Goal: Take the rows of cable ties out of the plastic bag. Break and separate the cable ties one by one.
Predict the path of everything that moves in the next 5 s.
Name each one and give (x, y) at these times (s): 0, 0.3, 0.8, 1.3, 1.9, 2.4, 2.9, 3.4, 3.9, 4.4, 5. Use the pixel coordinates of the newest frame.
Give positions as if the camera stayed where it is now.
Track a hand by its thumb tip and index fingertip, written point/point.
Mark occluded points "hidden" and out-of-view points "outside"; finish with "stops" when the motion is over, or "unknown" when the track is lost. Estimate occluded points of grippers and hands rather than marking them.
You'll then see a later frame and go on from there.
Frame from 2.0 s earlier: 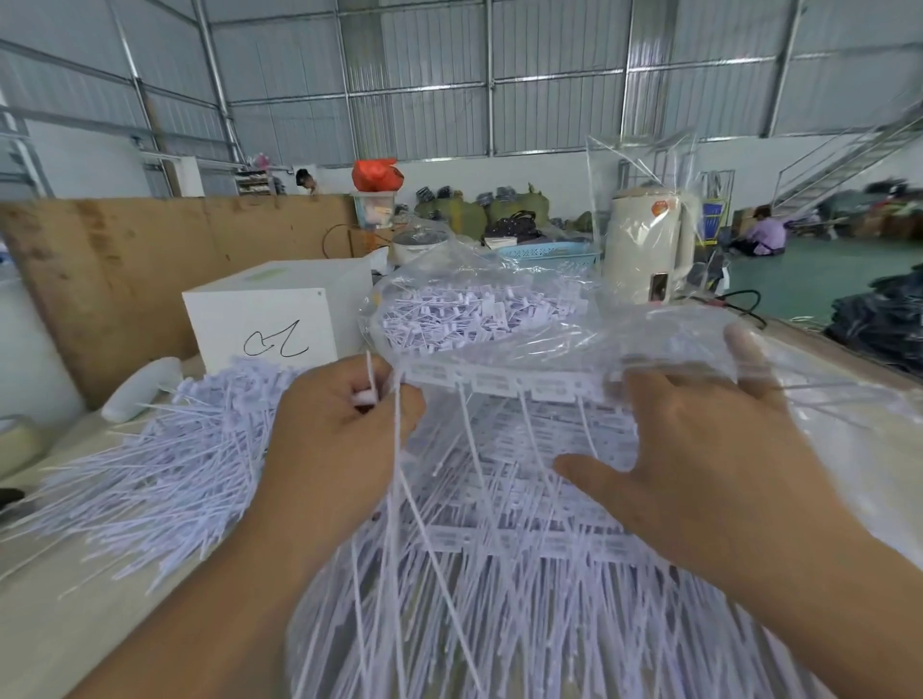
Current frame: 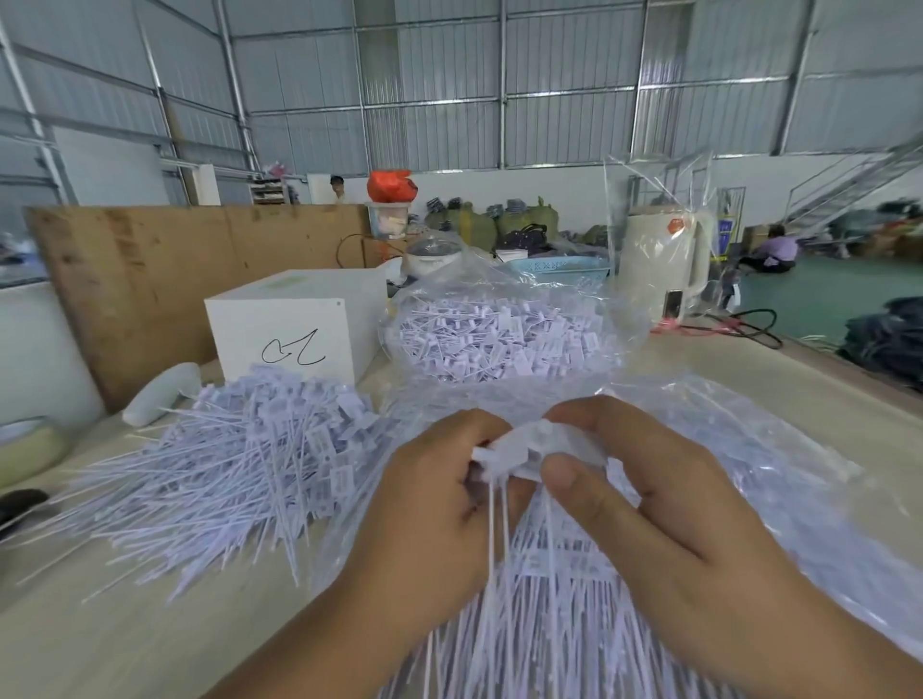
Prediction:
row of white cable ties: (531, 468) (555, 474) (523, 470) (522, 483) (526, 524) (538, 485) (540, 504) (541, 466) (548, 453) (522, 470) (529, 478)
right hand: (544, 457)/(523, 441) (546, 469)/(529, 441) (574, 447)/(577, 447) (517, 520)/(509, 507) (532, 534)/(582, 531) (566, 490)/(551, 455) (566, 506)/(614, 536) (599, 401)/(623, 467) (596, 396)/(617, 468) (558, 455)/(551, 516) (579, 466)/(565, 477)

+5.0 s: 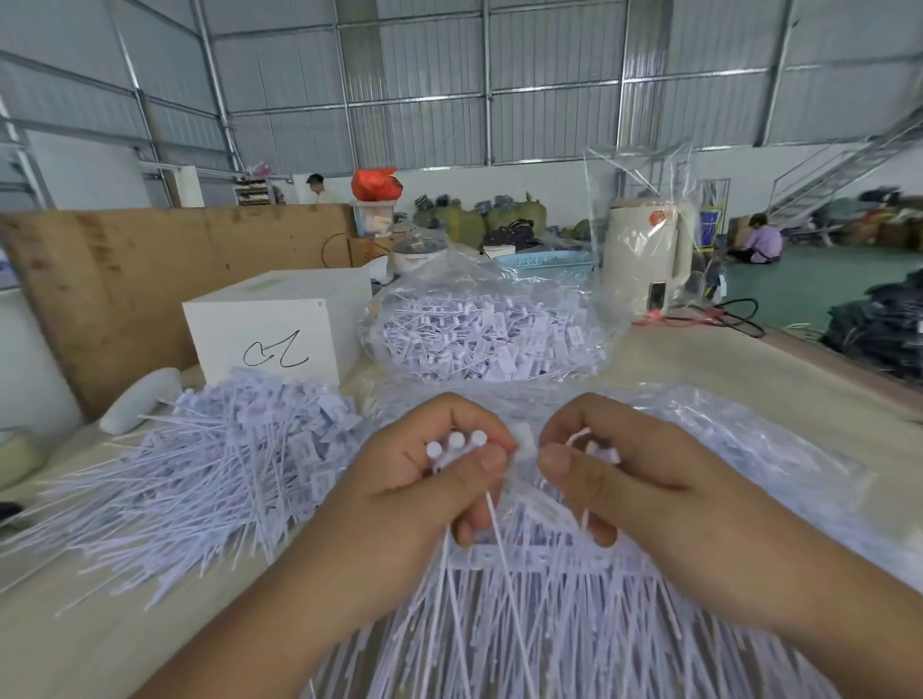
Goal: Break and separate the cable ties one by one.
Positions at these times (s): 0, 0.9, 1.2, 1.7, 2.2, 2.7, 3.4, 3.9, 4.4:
row of white cable ties: (498, 473) (498, 509) (475, 472) (510, 534) (495, 512) (469, 475) (496, 511) (489, 480) (500, 518)
left hand: (509, 460)/(519, 459) (526, 522)/(529, 510) (523, 476)/(518, 474) (546, 553)/(602, 501) (522, 553)/(526, 506) (553, 485)/(518, 460) (519, 537)/(541, 510) (552, 514)/(542, 460) (534, 545)/(549, 520)
right hand: (542, 459)/(535, 471) (522, 538)/(576, 560) (531, 426)/(575, 472) (522, 545)/(500, 381) (539, 498)/(624, 520) (633, 368)/(657, 418) (538, 509)/(585, 549) (534, 470)/(534, 458) (530, 513)/(569, 544)

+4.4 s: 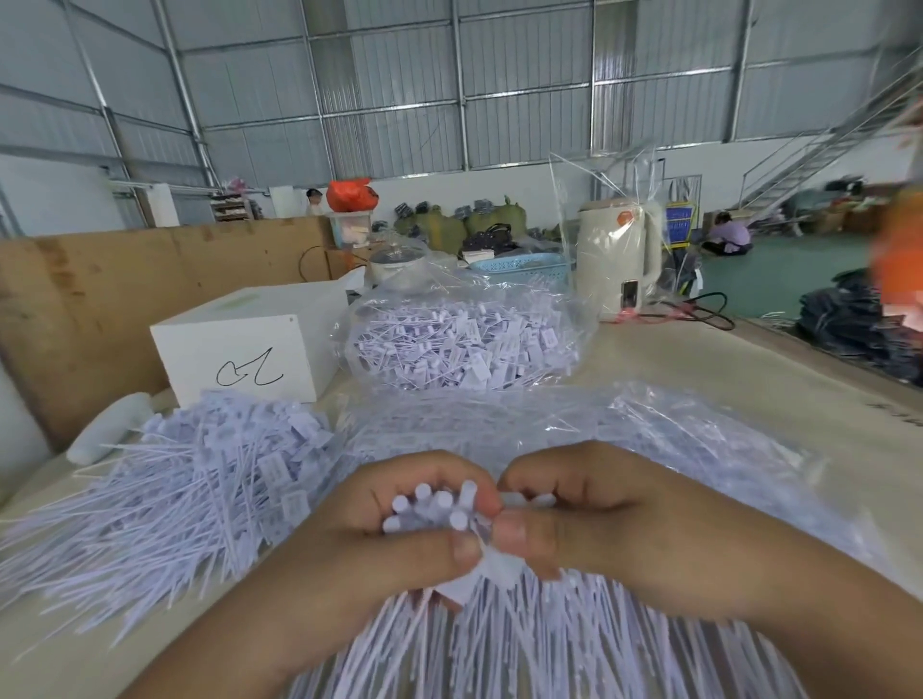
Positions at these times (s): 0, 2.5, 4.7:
row of white cable ties: (454, 530) (448, 557) (346, 414)
left hand: (485, 556)/(499, 530) (486, 592)/(530, 534) (388, 401)/(401, 440)
right hand: (483, 523)/(527, 551) (417, 600)/(408, 479) (370, 588)/(375, 585)

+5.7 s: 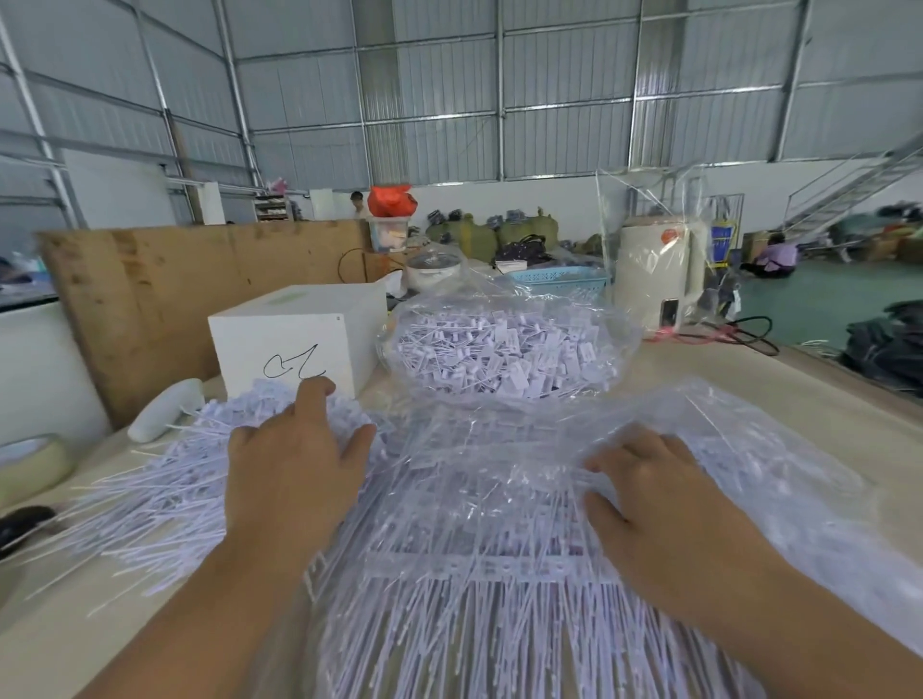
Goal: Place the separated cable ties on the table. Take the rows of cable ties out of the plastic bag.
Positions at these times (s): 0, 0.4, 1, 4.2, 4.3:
row of white cable ties: hidden hidden (543, 496) (494, 478) (479, 463)
left hand: (369, 423)/(332, 391) (416, 440)/(406, 438) (534, 497)/(549, 446) (544, 489)/(547, 413) (520, 448)/(530, 427)
right hand: (582, 475)/(569, 452) (600, 484)/(598, 484) (574, 500)/(554, 500) (511, 472)/(485, 450) (523, 473)/(493, 456)

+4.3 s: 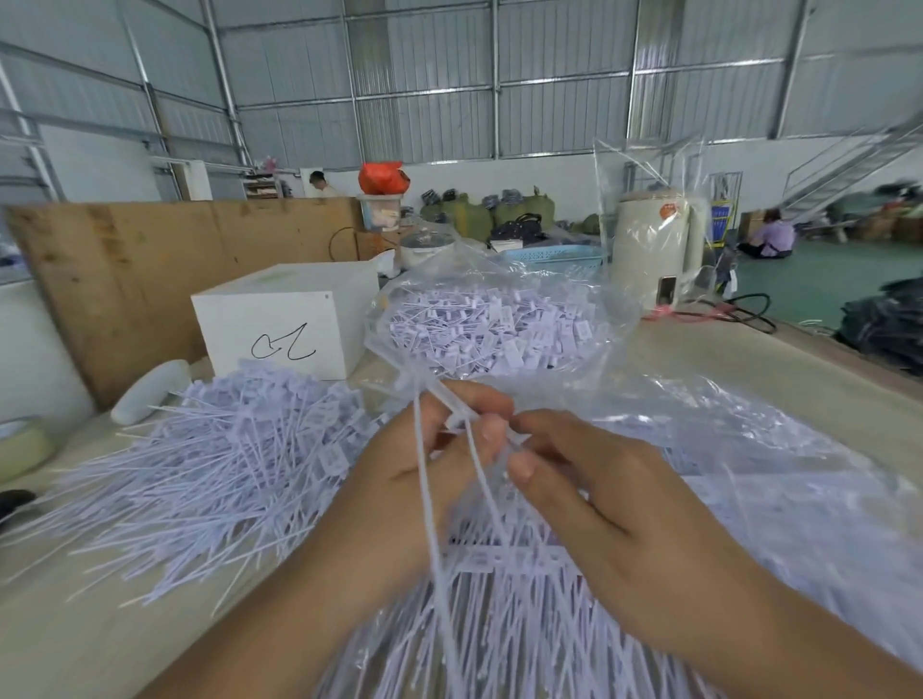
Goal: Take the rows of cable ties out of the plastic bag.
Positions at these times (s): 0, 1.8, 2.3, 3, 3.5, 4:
row of white cable ties: (469, 440) (396, 393) (435, 413) (495, 443) (469, 423) (494, 453)
large clear plastic bag of cable tie rows: (620, 519) (591, 496) (586, 503) (589, 499) (599, 498) (596, 490)
left hand: (511, 423)/(523, 402) (360, 377)/(377, 371) (344, 430)/(397, 384) (397, 452)/(479, 392) (395, 413)/(402, 416) (521, 473)/(520, 468)

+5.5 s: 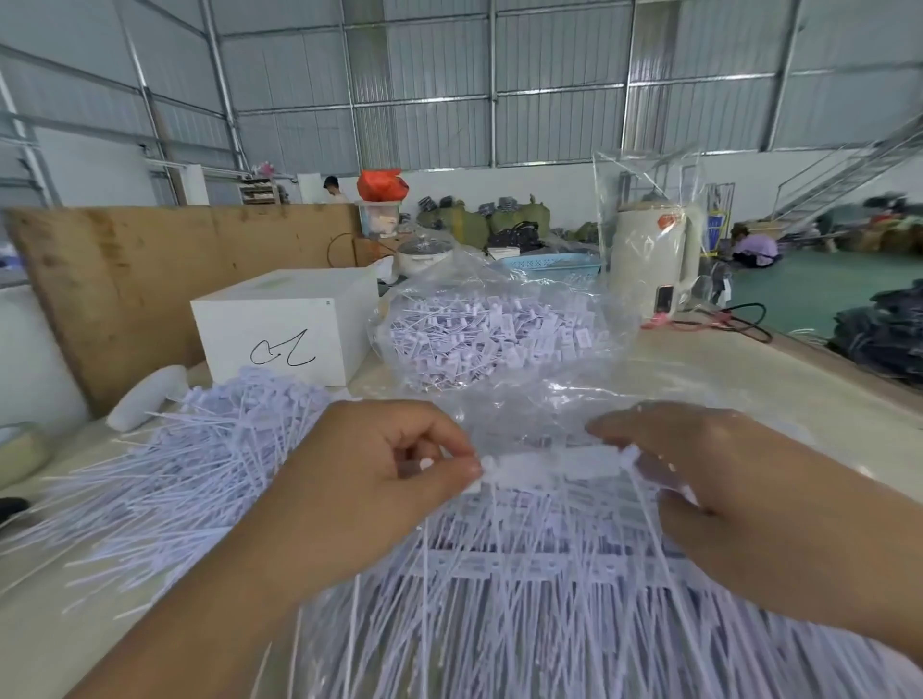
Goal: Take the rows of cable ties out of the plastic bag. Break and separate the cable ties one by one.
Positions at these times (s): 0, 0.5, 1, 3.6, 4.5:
row of white cable ties: (526, 483) (520, 495) (525, 510) hidden (552, 519)
left hand: (486, 465)/(480, 459) (533, 482)/(542, 432) (531, 498)/(514, 488) unknown

